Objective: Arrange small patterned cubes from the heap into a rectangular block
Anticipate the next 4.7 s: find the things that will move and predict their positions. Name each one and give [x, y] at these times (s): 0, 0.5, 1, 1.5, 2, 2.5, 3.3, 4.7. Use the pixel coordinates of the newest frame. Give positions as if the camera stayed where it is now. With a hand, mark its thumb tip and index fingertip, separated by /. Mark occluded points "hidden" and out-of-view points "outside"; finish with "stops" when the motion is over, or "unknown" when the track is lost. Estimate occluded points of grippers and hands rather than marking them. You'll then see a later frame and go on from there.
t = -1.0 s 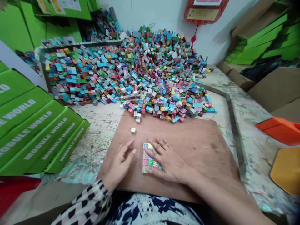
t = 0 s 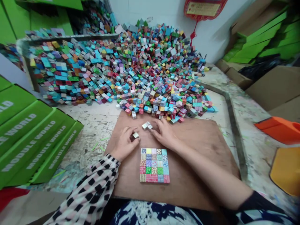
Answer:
cream patterned cube: [136, 136] [142, 134] [145, 134] [144, 133] [145, 135] [136, 136] stops
small cluster of grey-white cubes: [147, 126] [151, 133] [151, 132] [150, 131] [150, 134] [144, 135] [146, 135] [143, 136]
red-pink patterned cube: hidden hidden hidden hidden hidden [141, 113] [155, 134] [157, 137]
left hand: [137, 138]/[138, 129] [142, 137]/[143, 133] [147, 136]/[150, 130] [148, 135]/[151, 129] [149, 137]/[151, 133] [142, 137]/[143, 134] stops
right hand: [151, 130]/[150, 124] [151, 136]/[152, 134] [153, 137]/[154, 132] [160, 132]/[157, 133] [154, 137]/[151, 136] [144, 120]/[141, 116] [155, 135]/[157, 138] [156, 139]/[156, 137]

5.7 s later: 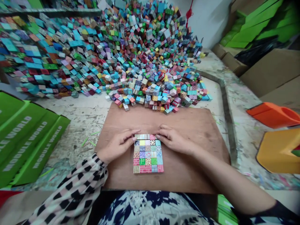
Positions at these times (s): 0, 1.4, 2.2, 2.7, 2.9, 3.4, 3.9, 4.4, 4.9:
pink and yellow cube pair: hidden hidden hidden hidden hidden [117, 100] [120, 115] [126, 121] [125, 127]
red and blue-grey cube pair: hidden hidden hidden hidden hidden hidden hidden [133, 116] [162, 125]
light blue cube: hidden hidden hidden hidden hidden [123, 102] [132, 114] [138, 116] [144, 118]
left hand: [136, 138]/[142, 131] [143, 172]/[151, 153] [144, 172]/[151, 154] [138, 158]/[141, 137] [125, 127]/[126, 117] [121, 103]/[120, 95] [122, 114]/[121, 106] [134, 124]/[135, 108] [126, 124]/[126, 120]
right hand: [156, 136]/[151, 136] [152, 149]/[147, 133] [153, 140]/[144, 132] [156, 135]/[149, 127] [154, 123]/[150, 121] [125, 109]/[124, 99] [133, 116]/[132, 113] [128, 120]/[129, 111] [162, 126]/[157, 123]

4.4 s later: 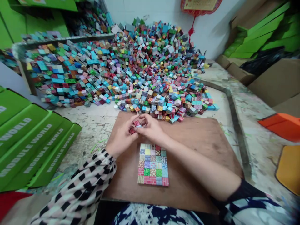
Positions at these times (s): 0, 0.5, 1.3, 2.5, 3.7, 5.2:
pink and yellow cube pair: [133, 129] [131, 135] [145, 134] [145, 136] [145, 136] [148, 141]
red and blue-grey cube pair: [139, 125] [167, 134] [153, 134] [154, 137] [154, 136] [156, 141]
light blue cube: [144, 125] [149, 127] [149, 127] [150, 126] [161, 137] [163, 141]
left hand: [140, 132]/[141, 117] [132, 132]/[132, 128] [144, 137]/[148, 135] [142, 130]/[145, 127] [144, 136]/[145, 134] [147, 142]/[148, 133]
right hand: [134, 129]/[135, 120] [167, 135]/[162, 132] [152, 137]/[150, 137] [152, 127]/[150, 127] [156, 139]/[152, 138] [152, 170]/[162, 140]

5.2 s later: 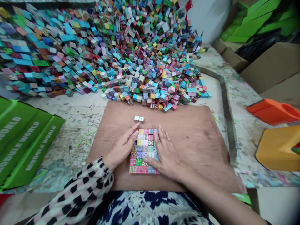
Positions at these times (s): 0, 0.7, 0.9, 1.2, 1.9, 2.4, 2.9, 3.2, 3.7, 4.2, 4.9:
white cube pair: [139, 119] [139, 119] [139, 119] [139, 119] [139, 120] [137, 118] hidden hidden hidden [131, 114] [136, 120]
pink and brown patterned cubes: hidden hidden hidden hidden hidden hidden [157, 106] [157, 106] [156, 107] [151, 112] [147, 118]
left hand: [138, 132]/[140, 123] [146, 173]/[150, 150] [146, 173]/[150, 151] [146, 174]/[150, 151] [141, 122]/[143, 117] [142, 120]/[140, 119] [143, 112]/[142, 109] [153, 108]/[152, 107] [152, 107]/[152, 107] [130, 117]/[131, 110] [137, 122]/[139, 119]
right hand: [144, 160]/[155, 130] [141, 139]/[140, 128] [140, 138]/[139, 132] [140, 136]/[139, 130] [151, 120]/[144, 119] [174, 112]/[168, 107] [172, 115]/[167, 106] [172, 114]/[168, 106] [160, 110]/[160, 109] [152, 117]/[154, 114] [150, 120]/[148, 118]

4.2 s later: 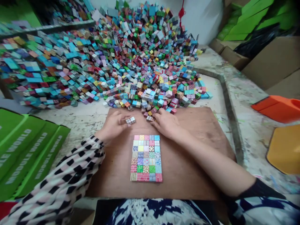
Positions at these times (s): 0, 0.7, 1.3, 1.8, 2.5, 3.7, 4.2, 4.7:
white cube pair: [131, 120] [135, 125] [140, 125] [137, 123] [138, 122] [141, 125] [146, 125] [138, 127]
pink and brown patterned cubes: [150, 117] [146, 123] [148, 120] [147, 120] [147, 121] [149, 125] [151, 124] [147, 126]
yellow patterned cube: hidden hidden [154, 124] hidden hidden [157, 125] [160, 123] hidden
left hand: [129, 123]/[130, 116] [136, 128]/[139, 125] [139, 126]/[146, 123] [139, 124]/[143, 121] [140, 124]/[143, 119] [145, 127]/[145, 124] [150, 128]/[150, 123] [134, 127]/[137, 124]
right hand: [151, 121]/[153, 119] [149, 125]/[148, 123] [151, 126]/[150, 124] [150, 124]/[149, 122] [149, 123]/[149, 121] [152, 128]/[150, 124] [159, 126]/[157, 123] [151, 128]/[149, 129]

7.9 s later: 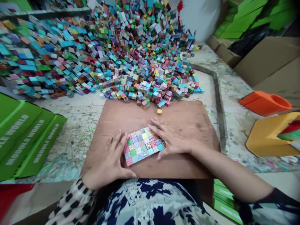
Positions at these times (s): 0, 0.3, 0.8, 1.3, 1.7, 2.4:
left hand: [134, 174]/[126, 133] [134, 163]/[130, 133] [133, 165]/[131, 132] [137, 167]/[139, 137] [137, 163]/[134, 134] [132, 164]/[127, 134]
right hand: [157, 160]/[148, 125] [152, 159]/[144, 129] [157, 161]/[147, 127] [146, 165]/[136, 134] [150, 151]/[142, 127] [170, 138]/[163, 135]

